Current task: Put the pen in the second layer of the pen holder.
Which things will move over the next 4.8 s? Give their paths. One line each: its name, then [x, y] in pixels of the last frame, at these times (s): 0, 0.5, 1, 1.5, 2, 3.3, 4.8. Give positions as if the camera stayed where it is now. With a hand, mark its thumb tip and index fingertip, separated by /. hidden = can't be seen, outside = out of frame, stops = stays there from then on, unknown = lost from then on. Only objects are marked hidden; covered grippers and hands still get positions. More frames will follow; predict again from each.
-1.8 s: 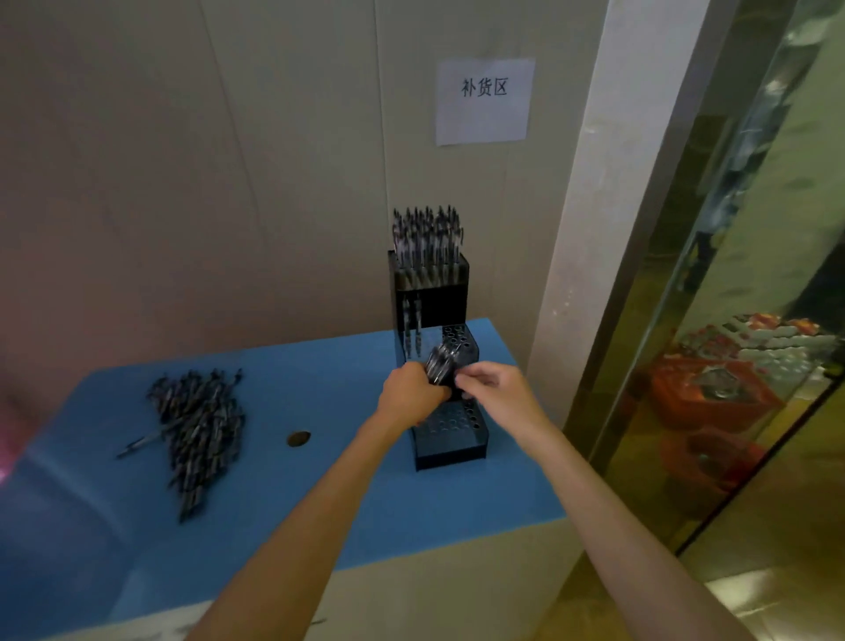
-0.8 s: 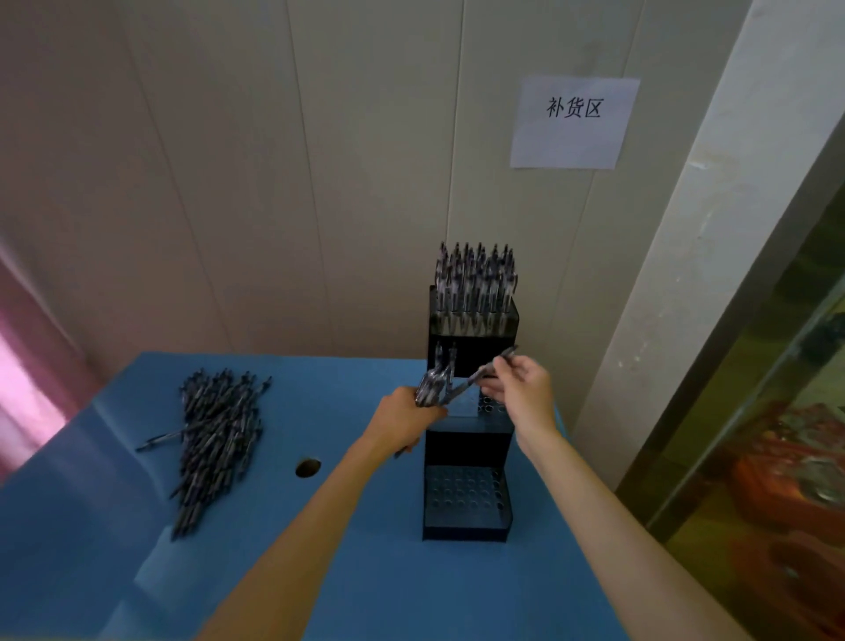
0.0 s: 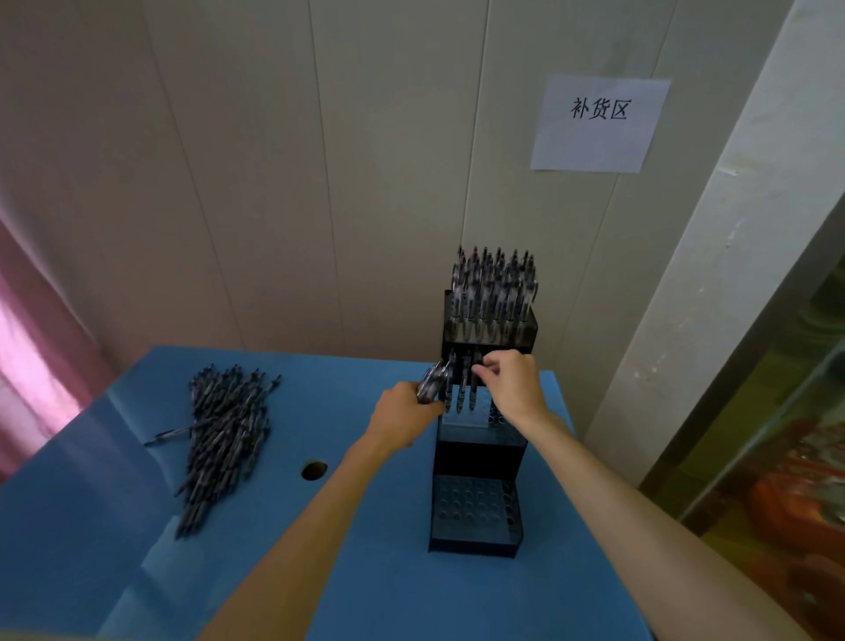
bunch of black pens: [434, 382] [445, 374] [459, 379] [453, 373] [431, 370] [440, 376] [449, 373]
black gel pen: hidden hidden hidden [474, 373] [506, 364] [487, 385] [488, 385]
left hand: [436, 407]/[423, 412] [446, 399]/[439, 407] [458, 399]/[453, 408] [475, 401]/[451, 400] [429, 395]/[415, 398] [433, 400]/[422, 399] [449, 396]/[432, 398]
right hand: [475, 367]/[482, 379] [462, 376]/[459, 382] [462, 379]/[460, 394] [480, 369]/[471, 376] [509, 350]/[509, 350] [488, 373]/[496, 393] [525, 348]/[523, 347]

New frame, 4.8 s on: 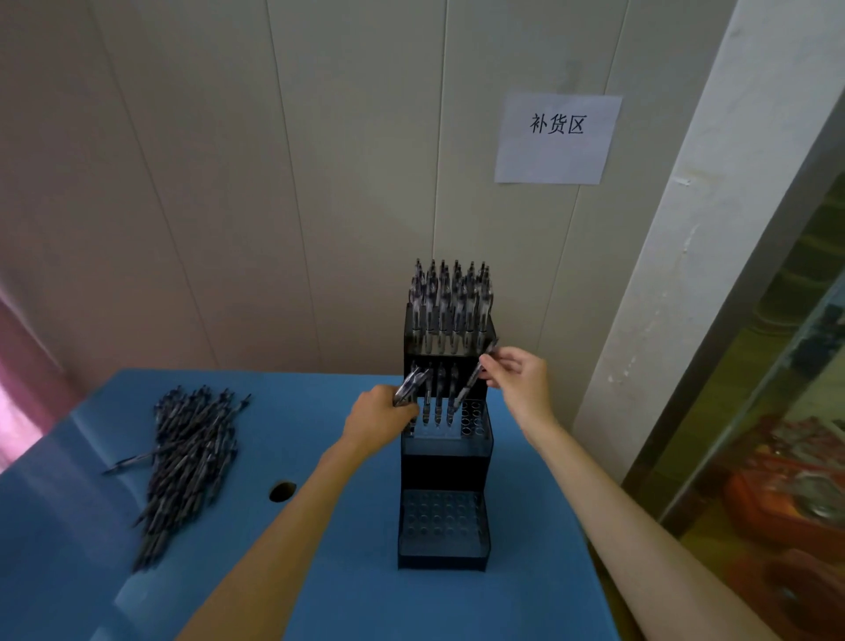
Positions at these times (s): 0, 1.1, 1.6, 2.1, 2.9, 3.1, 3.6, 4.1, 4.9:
bunch of black pens: [411, 386] [414, 380] [433, 388] [411, 392] [406, 390] [405, 391] [413, 392] hidden hidden
black gel pen: [473, 378] [464, 396] stops
black gel pen: hidden hidden [448, 380] [481, 367] [478, 393] [477, 396] hidden hidden hidden
left hand: [412, 410]/[392, 412] [411, 403]/[394, 405] [439, 412]/[427, 419] [415, 416]/[393, 418] [412, 412]/[392, 414] [410, 414]/[392, 417] [417, 417]/[401, 421] [381, 418]/[369, 419] [377, 409]/[377, 392]
right hand: [484, 358]/[482, 357] [466, 388]/[469, 395] [443, 388]/[440, 381] [489, 344]/[494, 356] [470, 378]/[493, 397] [470, 390]/[494, 405] [425, 394]/[421, 386] [426, 366]/[424, 364] [411, 370]/[417, 371]

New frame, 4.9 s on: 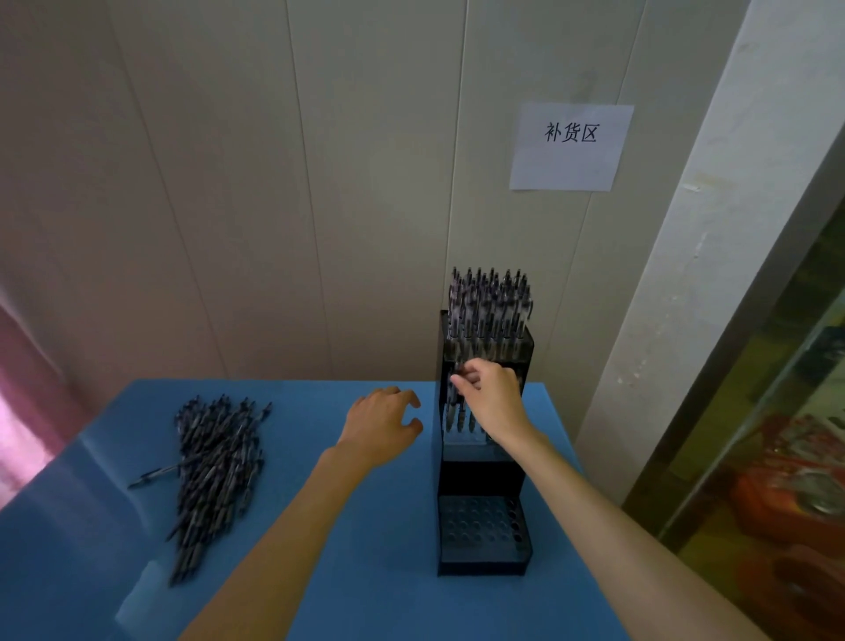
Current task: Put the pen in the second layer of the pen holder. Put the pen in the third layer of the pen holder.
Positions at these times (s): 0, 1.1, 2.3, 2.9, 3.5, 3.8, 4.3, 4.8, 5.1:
bunch of black pens: hidden hidden hidden hidden hidden [183, 508] [178, 516] [197, 483] [201, 498]
left hand: [419, 417]/[416, 400] [335, 468]/[323, 443] [22, 594]/[37, 563] [151, 523]/[153, 522] [180, 522]/[175, 514] [167, 523]/[163, 528] [184, 531]/[153, 545] [203, 503]/[189, 507] [207, 504]/[184, 518]
right hand: [451, 377]/[457, 378] [360, 465]/[364, 442] [129, 577]/[147, 562] [210, 527]/[216, 519] [238, 515]/[244, 510] [238, 516]/[244, 508] [238, 517]/[244, 507] [244, 519]/[250, 510] [248, 521]/[254, 512]

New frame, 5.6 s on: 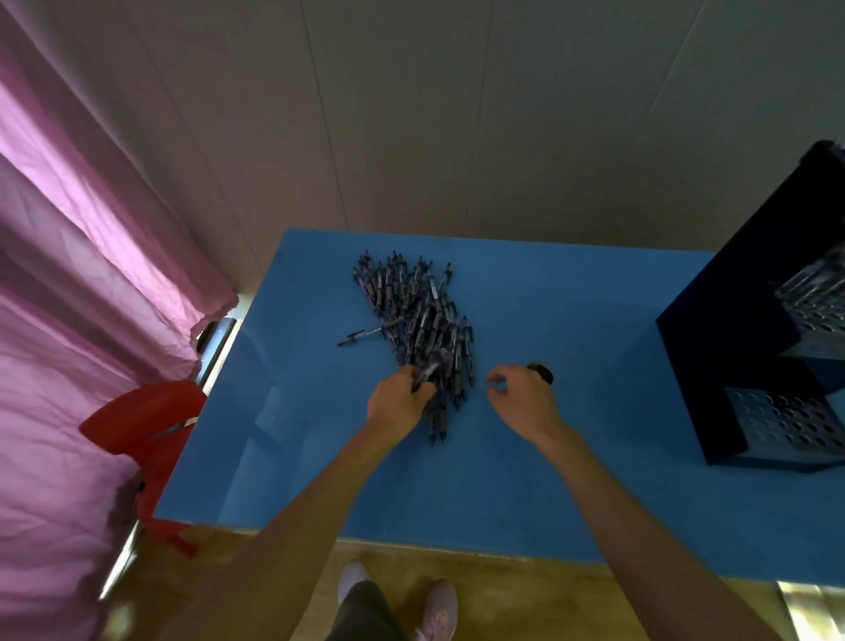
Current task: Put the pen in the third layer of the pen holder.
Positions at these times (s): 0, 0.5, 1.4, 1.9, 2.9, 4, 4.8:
bunch of black pens: [428, 371] [419, 380] [418, 395] [410, 377] [330, 343] [328, 352] [353, 334]
left hand: [427, 383]/[415, 393] [429, 395]/[413, 405] [435, 418]/[400, 417] [409, 404]/[404, 396] [350, 360]/[336, 381] [353, 348]/[342, 356] [371, 350]/[367, 368]
right hand: [492, 385]/[490, 375] [484, 381]/[481, 372] [484, 383]/[480, 377] [484, 387]/[480, 379] [471, 366]/[465, 361] [459, 371]/[452, 368] [485, 379]/[476, 376]

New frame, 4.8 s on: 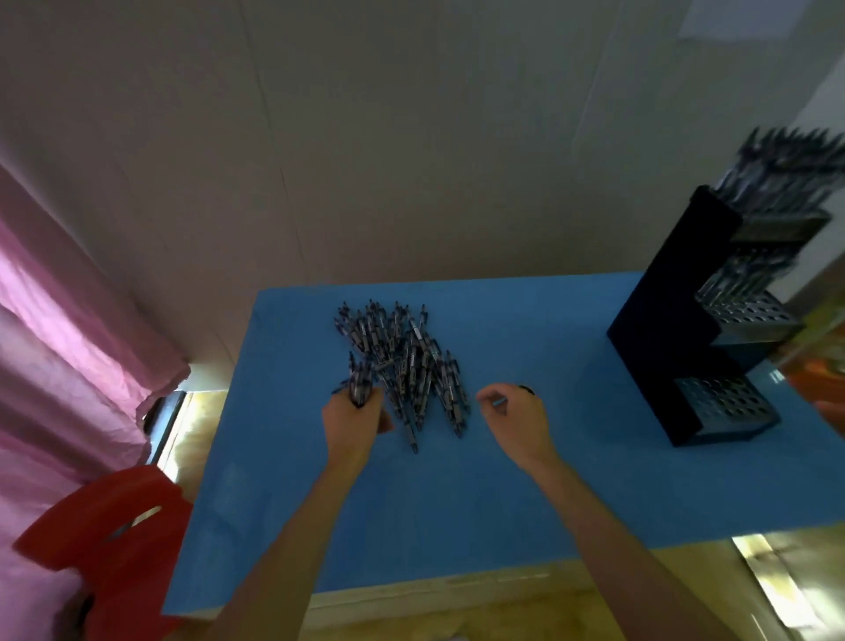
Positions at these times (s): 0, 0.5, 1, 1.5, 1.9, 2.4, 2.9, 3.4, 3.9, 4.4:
bunch of black pens: [359, 381] [530, 371] [739, 406] [843, 394] [799, 333] [754, 289] [740, 289] [720, 281] stops
black gel pen: hidden hidden hidden hidden hidden hidden [782, 269] [765, 273] [741, 293] [737, 300]
left hand: [378, 393]/[378, 410] [534, 399]/[520, 412] [737, 439]/[718, 445] [840, 429]/[835, 440] [799, 361]/[798, 374] [764, 311]/[753, 327] [747, 319]/[738, 321] [725, 309]/[716, 312] [727, 308]/[722, 311] [728, 309]/[723, 312]
right hand: [485, 403]/[477, 401] [636, 424]/[630, 421] [839, 464]/[826, 460] outside [843, 354]/[836, 360] [778, 301]/[772, 302] [795, 259]/[782, 261] [775, 250]/[770, 246] [740, 265]/[748, 274] [736, 280]/[750, 304]

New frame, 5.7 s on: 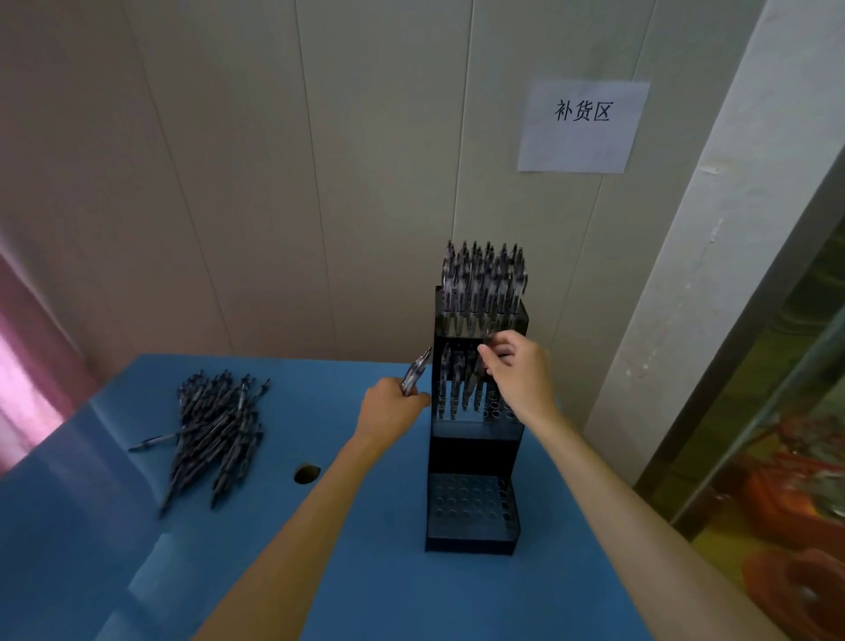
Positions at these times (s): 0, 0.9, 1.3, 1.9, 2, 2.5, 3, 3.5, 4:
bunch of black pens: [416, 373] [421, 375] [436, 377] [436, 373] [428, 374] [419, 378] [424, 377] [435, 377] [456, 373]
black gel pen: [475, 374] [465, 395] [465, 395] [465, 395] [465, 395] [465, 395] [465, 395] [465, 395] hidden
black gel pen: hidden hidden [450, 371] [465, 357] [477, 356] [489, 370] [482, 381] [480, 393] hidden
left hand: [424, 400]/[406, 404] [428, 403]/[412, 406] [449, 404]/[435, 416] [441, 398]/[424, 407] [429, 399]/[407, 402] [416, 400]/[396, 402] [419, 399]/[400, 401] [430, 399]/[412, 402] [448, 393]/[441, 402]
right hand: [481, 349]/[482, 345] [458, 380]/[457, 379] [442, 383]/[439, 373] [475, 351]/[471, 350] [493, 340]/[491, 341] [488, 347]/[494, 347] [480, 357]/[497, 376] [483, 377]/[486, 390] [450, 372]/[455, 383]

